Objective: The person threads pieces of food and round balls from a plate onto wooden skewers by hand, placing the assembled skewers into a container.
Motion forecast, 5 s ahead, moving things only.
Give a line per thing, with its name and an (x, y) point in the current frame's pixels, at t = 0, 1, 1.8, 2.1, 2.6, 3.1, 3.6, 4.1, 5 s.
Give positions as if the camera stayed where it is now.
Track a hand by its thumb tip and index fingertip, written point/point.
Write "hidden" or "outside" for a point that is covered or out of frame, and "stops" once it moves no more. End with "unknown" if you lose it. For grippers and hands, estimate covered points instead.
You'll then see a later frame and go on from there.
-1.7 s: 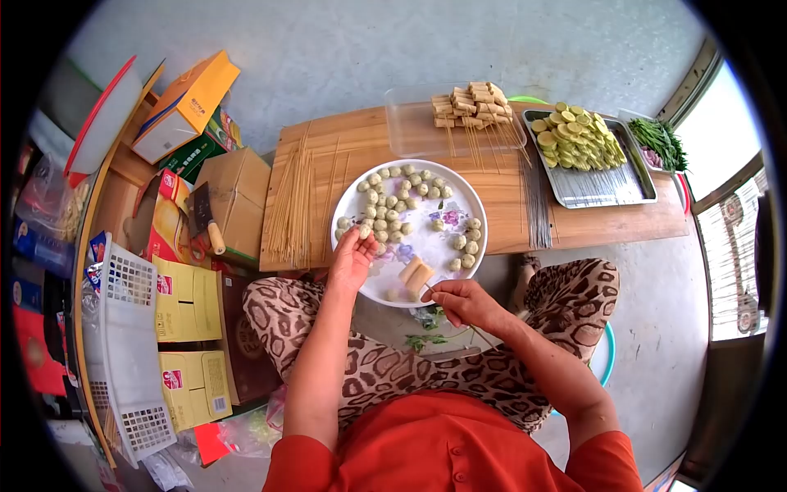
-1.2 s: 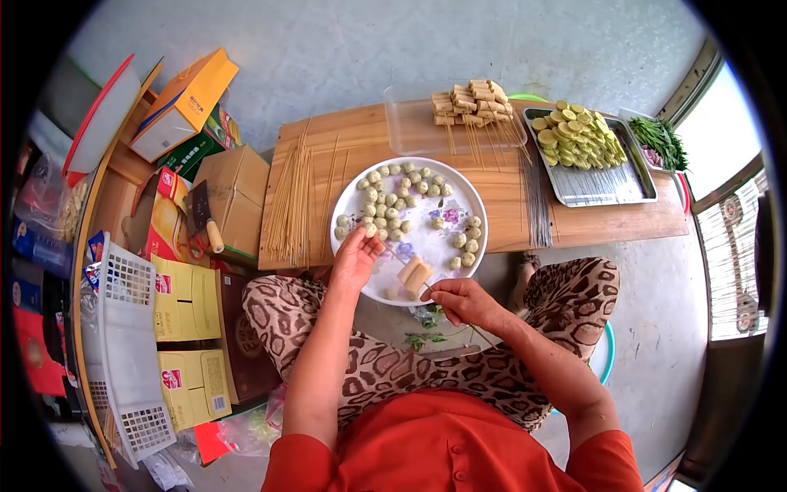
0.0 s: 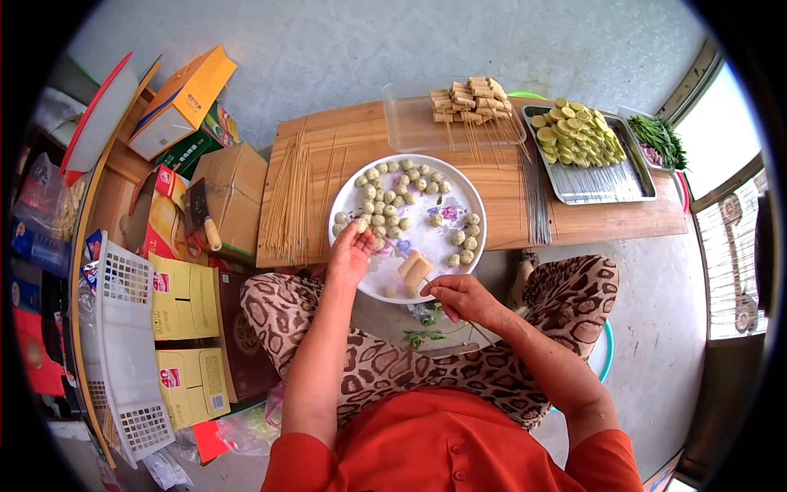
pale green ball: (360, 225) hidden (379, 228) (403, 242) (409, 241) (400, 256) (396, 257) (398, 256) (400, 251)
pale green ball: hidden hidden hidden hidden (366, 260) (362, 229) (369, 228) (374, 228) (385, 231)

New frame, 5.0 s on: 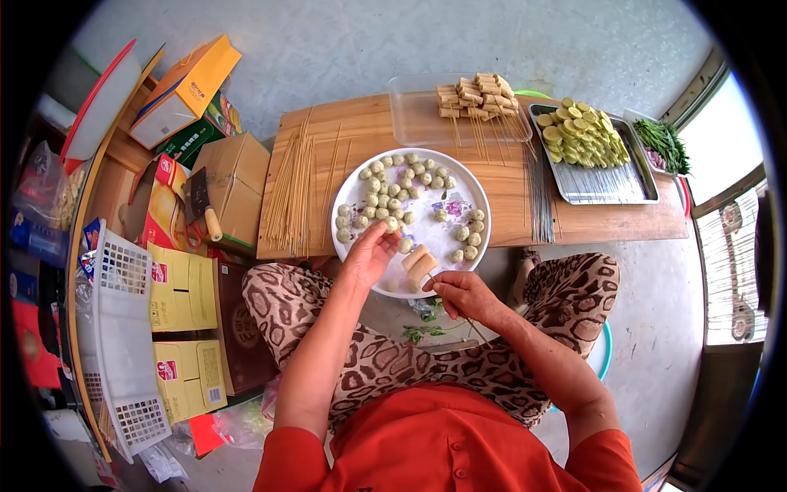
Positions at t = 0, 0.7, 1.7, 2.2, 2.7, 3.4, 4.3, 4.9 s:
skewer with two tan food rolls: (422, 266) (423, 263) (419, 257) (417, 256) (419, 257) (422, 254) (430, 229) (479, 194)
pale green ball: (406, 245) (407, 241) (403, 236) (402, 235) (405, 237) hidden (416, 209) (479, 166)
pale green ball: (390, 224) (398, 227) (395, 222) (393, 221) (396, 224) hidden (410, 195) (473, 152)
left hand: (383, 224)/(388, 222) (391, 226)/(392, 223) (391, 221)/(399, 218) (390, 219)/(399, 216) (395, 222)/(404, 218) (399, 223)/(410, 222) (417, 236)/(424, 239) (480, 308)/(481, 303)
right hand: (436, 286)/(427, 291) (436, 281)/(426, 287) (432, 279)/(424, 287) (431, 279)/(423, 287) (433, 281)/(424, 289) (434, 274)/(424, 282) (442, 262)/(431, 269) (482, 231)/(467, 230)

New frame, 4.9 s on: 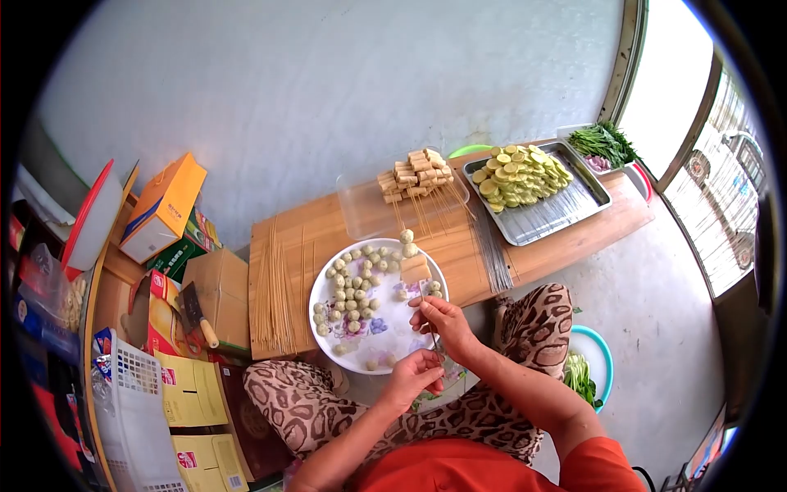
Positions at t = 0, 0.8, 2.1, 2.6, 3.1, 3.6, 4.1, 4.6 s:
skewer with two tan food rolls: (417, 273) (362, 209) (357, 203) stops
pale green ball: (409, 250) (364, 194) hidden hidden hidden hidden hidden hidden
pale green ball: (407, 236) (358, 191) stops
thin metal skewer: hidden hidden hidden (490, 244) (483, 245) (407, 332) (380, 331) (354, 329)
left hand: (440, 367)/(441, 363) (375, 264)/(376, 261) (292, 301)/(293, 297) (321, 305)/(319, 297) (329, 305)/(326, 295) (327, 297)/(332, 289) (310, 292)/(318, 291) (336, 296)/(344, 297)
right hand: (425, 303)/(413, 306) (452, 308)/(438, 309) (451, 305)/(446, 311) (499, 276)/(507, 274) (488, 278)/(489, 281) (413, 360)/(415, 362) (373, 382)/(376, 377) (360, 349)/(357, 348)

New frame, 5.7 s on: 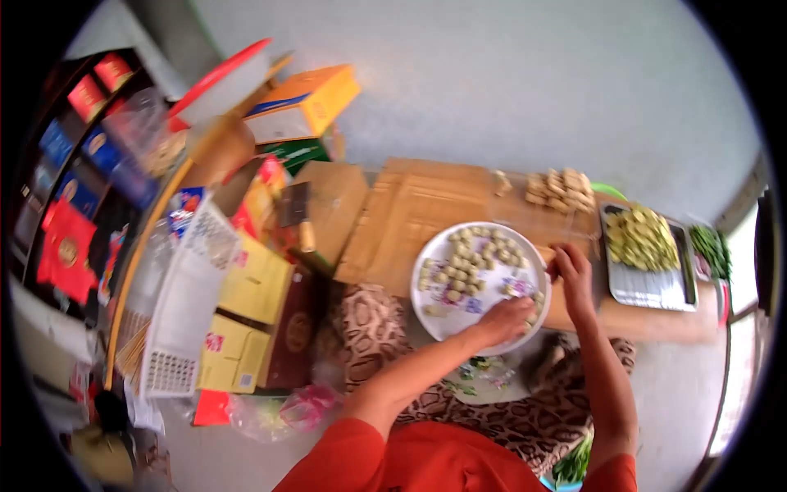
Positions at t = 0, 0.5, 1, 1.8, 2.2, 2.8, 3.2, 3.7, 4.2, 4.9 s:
thin metal skewer: hidden (588, 256) (592, 258) (580, 256) (584, 257) (575, 254) (570, 260) (568, 262) (563, 268) (501, 324)
left hand: (524, 328)/(533, 311) (540, 322)/(553, 303) (531, 287)/(535, 279) (535, 319)/(537, 311) (524, 292)/(528, 286) (504, 263)/(506, 251) (478, 284)/(474, 276) (487, 309)/(494, 295) (480, 333)/(485, 330) (459, 259)/(462, 257)
right hand: (559, 250)/(551, 249) (587, 260)/(579, 257) (590, 263)/(583, 262) (577, 262)/(569, 262) (581, 264)/(572, 264) (572, 262)/(564, 262) (567, 267)/(559, 268) (566, 269)/(557, 269) (559, 277)/(553, 276) (505, 329)/(493, 323)

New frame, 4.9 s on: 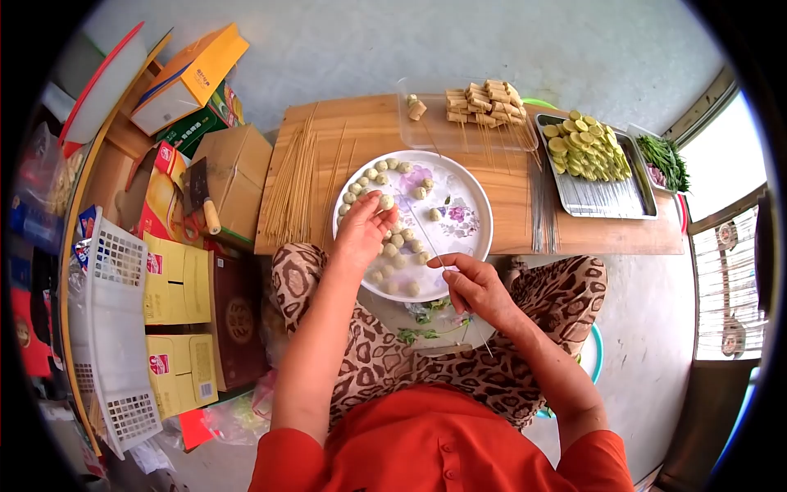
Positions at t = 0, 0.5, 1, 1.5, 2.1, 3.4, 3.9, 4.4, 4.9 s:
thin metal skewer: (443, 266) (432, 269) hidden hidden (432, 266) (455, 248) (435, 271) stops
pale green ball: (386, 202) (376, 198) (376, 201) (377, 201) (392, 206) (444, 223) (418, 248) stops
left hand: (376, 198)/(380, 195) (364, 193)/(368, 190) (362, 195)/(367, 191) (363, 195)/(368, 192) (378, 201)/(382, 195) (426, 230)/(425, 223) (374, 198)/(375, 197) (376, 199)/(378, 199) (380, 202)/(378, 199)
right hand: (449, 272)/(433, 266) (432, 273)/(417, 273) unknown

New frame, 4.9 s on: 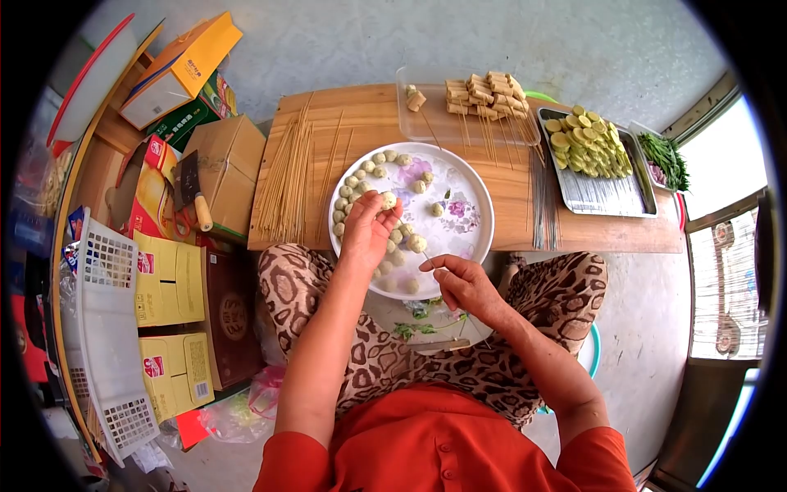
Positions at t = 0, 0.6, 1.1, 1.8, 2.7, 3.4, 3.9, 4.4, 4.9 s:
thin metal skewer: (434, 267) (431, 253) (440, 247) (452, 252) (435, 265) (436, 263) (434, 258) (446, 247) (448, 252)
pale green ball: (418, 244) (418, 228) (428, 223) (439, 228) (420, 245) (421, 240) (420, 235) (440, 232) (442, 239)
pale green ball: (387, 200) (411, 213) (421, 208) (431, 212) (410, 228) (412, 224) (411, 219) (432, 217) (434, 224)
pale green ball: hidden hidden hidden hidden (387, 199) (398, 204) (404, 206) (425, 203) (427, 211)
left hand: (379, 197)/(377, 195) (401, 209)/(399, 203) (407, 209)/(409, 206) (412, 212)/(414, 210) (377, 195)/(382, 193) (389, 198)/(393, 196) (395, 202)/(398, 198) (403, 215)/(399, 212) (392, 246)/(393, 234)
right hand: (439, 272)/(424, 273) (436, 262)/(424, 258) (444, 254)/(432, 254) (457, 259)/(443, 259) (442, 272)/(427, 273) (440, 268)/(427, 270) (437, 262)/(427, 267) (447, 248)/(438, 256) (450, 255)/(441, 263)

